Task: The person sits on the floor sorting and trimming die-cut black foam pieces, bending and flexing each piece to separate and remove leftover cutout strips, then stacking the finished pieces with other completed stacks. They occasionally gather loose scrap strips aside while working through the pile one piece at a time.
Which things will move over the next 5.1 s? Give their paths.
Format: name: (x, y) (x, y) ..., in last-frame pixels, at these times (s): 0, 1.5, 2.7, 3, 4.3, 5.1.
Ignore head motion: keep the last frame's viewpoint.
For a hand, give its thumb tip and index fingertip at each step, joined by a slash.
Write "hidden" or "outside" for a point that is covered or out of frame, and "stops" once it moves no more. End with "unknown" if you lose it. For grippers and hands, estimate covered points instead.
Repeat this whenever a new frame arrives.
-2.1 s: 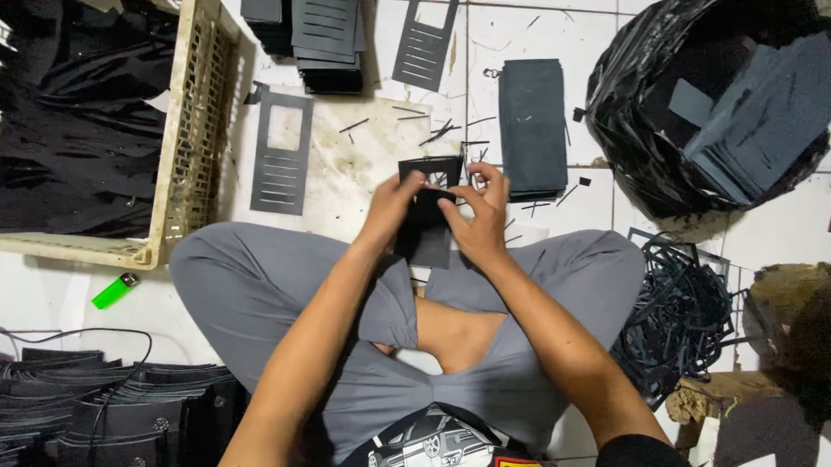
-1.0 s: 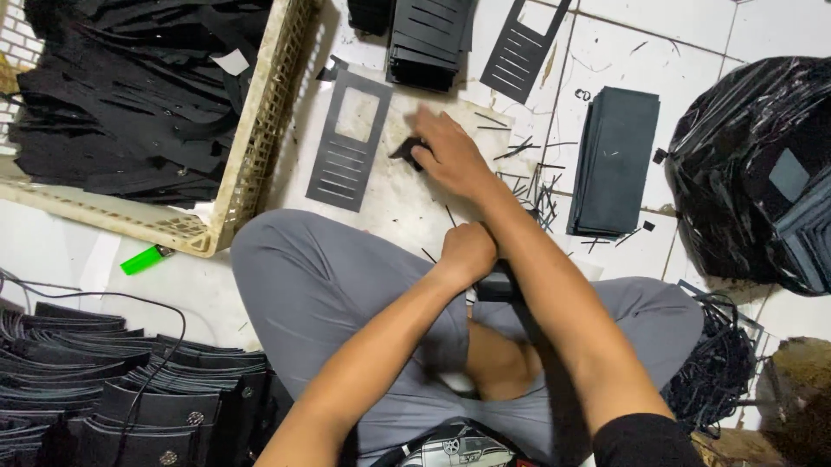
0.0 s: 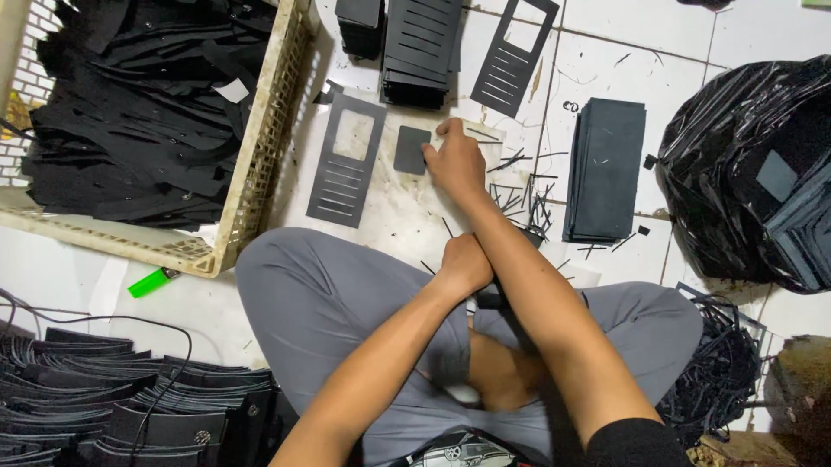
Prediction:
black slotted foam panel with window: (493, 288) (514, 259) (511, 262) (506, 269) stops
small black foam rectangle: (412, 150) (446, 175) stops
left hand: (492, 251)/(486, 254) (513, 258)/(504, 245) (499, 216)/(499, 216) (505, 214)/(506, 226) (512, 234)/(511, 240) (502, 209)/(493, 192)
right hand: (426, 150)/(441, 137) (544, 236)/(557, 225) (536, 246)/(537, 222) (516, 248)/(513, 237) (518, 255)/(521, 267) (522, 253)/(518, 260)

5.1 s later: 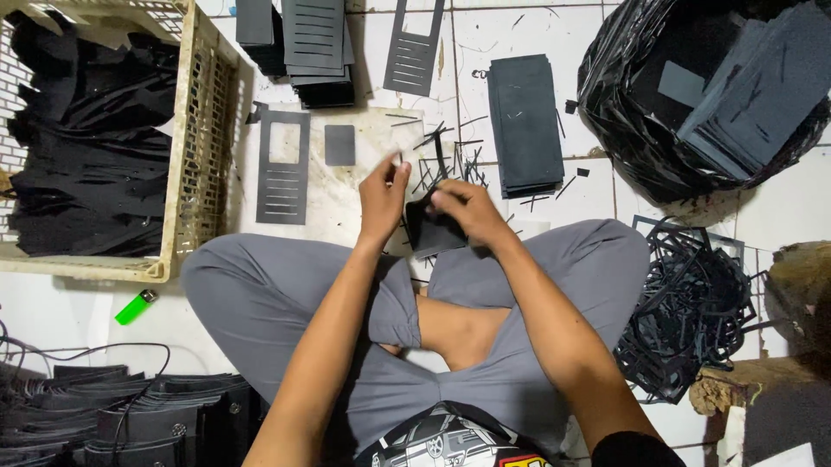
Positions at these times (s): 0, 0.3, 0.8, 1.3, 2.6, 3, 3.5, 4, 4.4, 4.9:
black slotted foam panel with window: (434, 221) (437, 210) (431, 164) (410, 184) (420, 176) (427, 202) (431, 195) (431, 184) (427, 187) (431, 191)
left hand: (404, 165)/(400, 154) (436, 187)/(441, 179) (431, 185)/(429, 198) (398, 171)/(403, 174) (403, 170)/(411, 168) (428, 183)/(435, 177) (406, 170)/(418, 182) (426, 178)/(433, 187) (391, 166)/(403, 182) (396, 165)/(410, 180)
right hand: (433, 199)/(436, 209) (460, 183)/(458, 199) (513, 149)/(469, 146) (436, 218)/(432, 226) (461, 191)/(453, 183) (446, 184)/(446, 171) (451, 176)/(452, 167) (426, 186)/(429, 179) (479, 161)/(465, 166) (468, 173)/(452, 168)

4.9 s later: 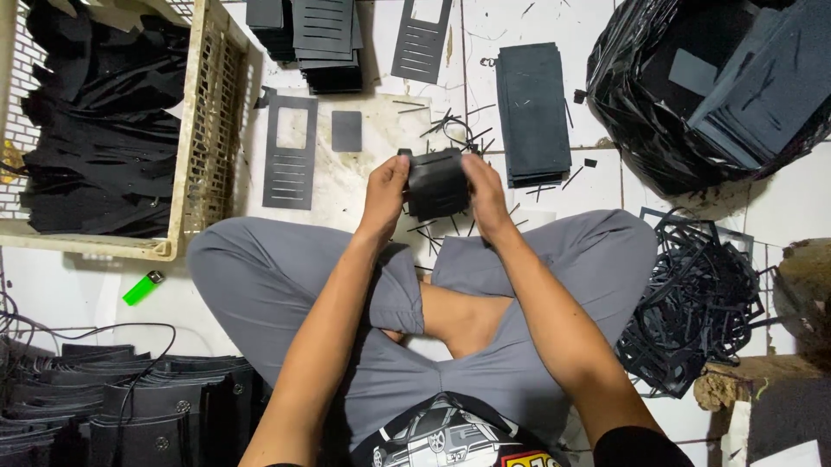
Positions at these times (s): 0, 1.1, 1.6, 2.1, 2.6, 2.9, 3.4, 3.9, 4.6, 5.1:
black slotted foam panel with window: (436, 183) (430, 192) (429, 203) (432, 206) (430, 195) (438, 190) (438, 188) (433, 184) (426, 172) (427, 191)
left hand: (402, 157)/(415, 173) (421, 175)/(431, 181) (417, 177)/(421, 180) (418, 182)/(423, 181) (426, 177)/(431, 175) (420, 171)/(425, 173) (437, 176)/(433, 174) (415, 164)/(414, 183) (432, 165)/(425, 167) (420, 164)/(420, 169)
right hand: (473, 165)/(458, 161) (444, 174)/(434, 173) (440, 178)/(438, 182) (439, 185)/(443, 178) (432, 184)/(437, 182) (459, 164)/(457, 169) (461, 163)/(458, 167) (443, 162)/(441, 153) (432, 172)/(432, 170) (428, 181)/(424, 178)

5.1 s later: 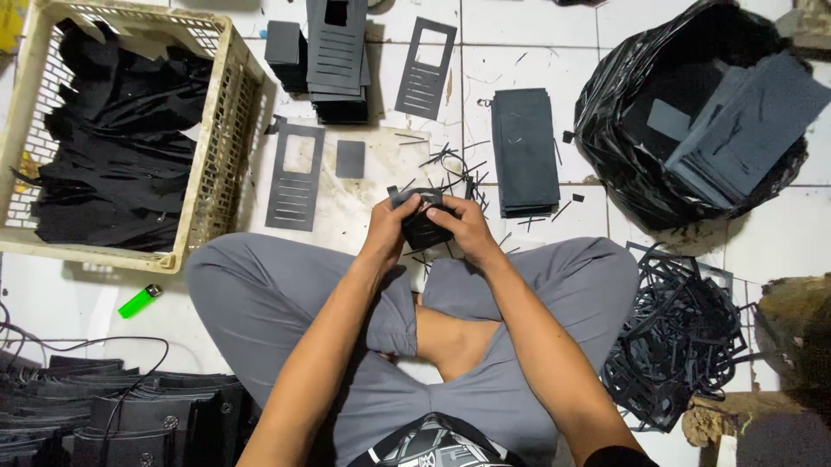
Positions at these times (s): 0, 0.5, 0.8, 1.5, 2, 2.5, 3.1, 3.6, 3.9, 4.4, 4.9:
black slotted foam panel with window: (425, 221) (438, 218) (440, 223) (447, 211) (441, 211) (438, 198) (437, 211) (437, 217) (434, 209) stops
left hand: (419, 195)/(419, 200) (430, 211)/(426, 201) (430, 213)/(426, 214) (419, 201)/(426, 209) (421, 196)/(424, 209) (420, 182)/(423, 196) (418, 191)/(426, 199) (431, 203)/(428, 204) (426, 197)/(426, 205) (433, 200)/(429, 204) (425, 190)/(425, 196)
right hand: (426, 212)/(422, 209) (447, 204)/(441, 202) (448, 203)/(441, 200) (472, 189)/(467, 185) (444, 201)/(445, 204) (435, 199)/(435, 192) (425, 208)/(427, 199) (429, 218)/(435, 217) (430, 213)/(434, 208) (430, 213)/(429, 208) (435, 206)/(431, 199)

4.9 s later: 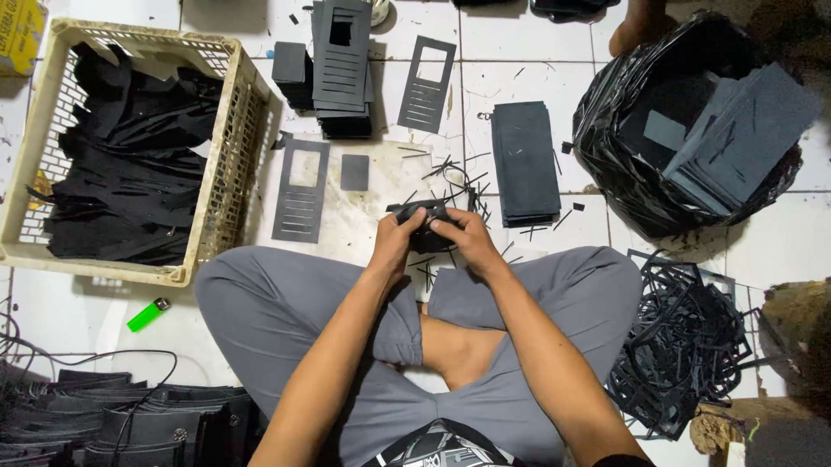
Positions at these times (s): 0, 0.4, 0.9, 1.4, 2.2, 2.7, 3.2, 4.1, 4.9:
left hand: (423, 209)/(423, 215) (404, 200)/(386, 191) (428, 220)/(426, 222) (406, 211)/(405, 210) (426, 217)/(424, 213) (428, 225)/(428, 227) (409, 206)/(419, 201) (433, 227)/(428, 223) (421, 212)/(428, 217)
right hand: (432, 225)/(429, 218) (446, 211)/(440, 207) (444, 218)/(439, 214) (450, 217)/(444, 211) (434, 224)/(436, 211) (441, 222)/(440, 218) (469, 215)/(462, 221) (442, 227)/(443, 225) (432, 220)/(432, 219)

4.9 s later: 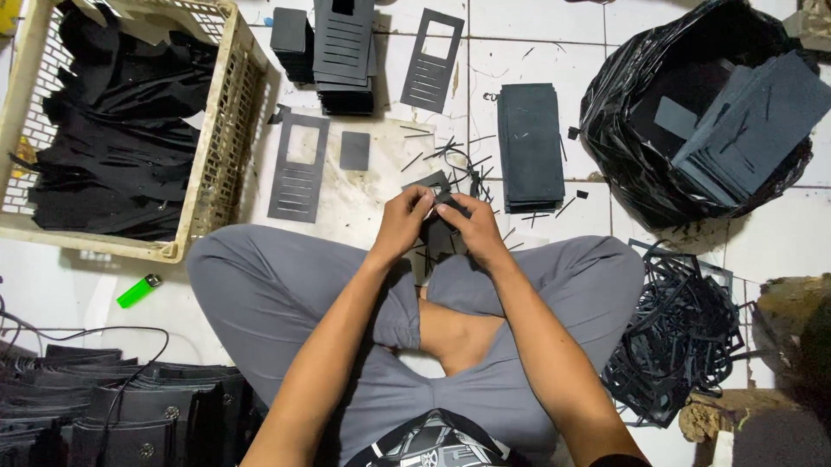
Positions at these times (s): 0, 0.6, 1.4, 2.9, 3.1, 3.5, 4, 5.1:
left hand: (427, 197)/(433, 202) (431, 196)/(431, 194) (419, 198)/(422, 195) (434, 205)/(433, 207) (431, 206)/(436, 210) (435, 203)/(435, 205) (428, 199)/(430, 202) (403, 194)/(407, 198)
right hand: (438, 206)/(437, 205) (450, 206)/(446, 204) (453, 205)/(449, 203) (439, 213)/(442, 209) (437, 217)/(438, 213) (438, 213)/(439, 212) (439, 212)/(437, 211) (463, 195)/(458, 196)

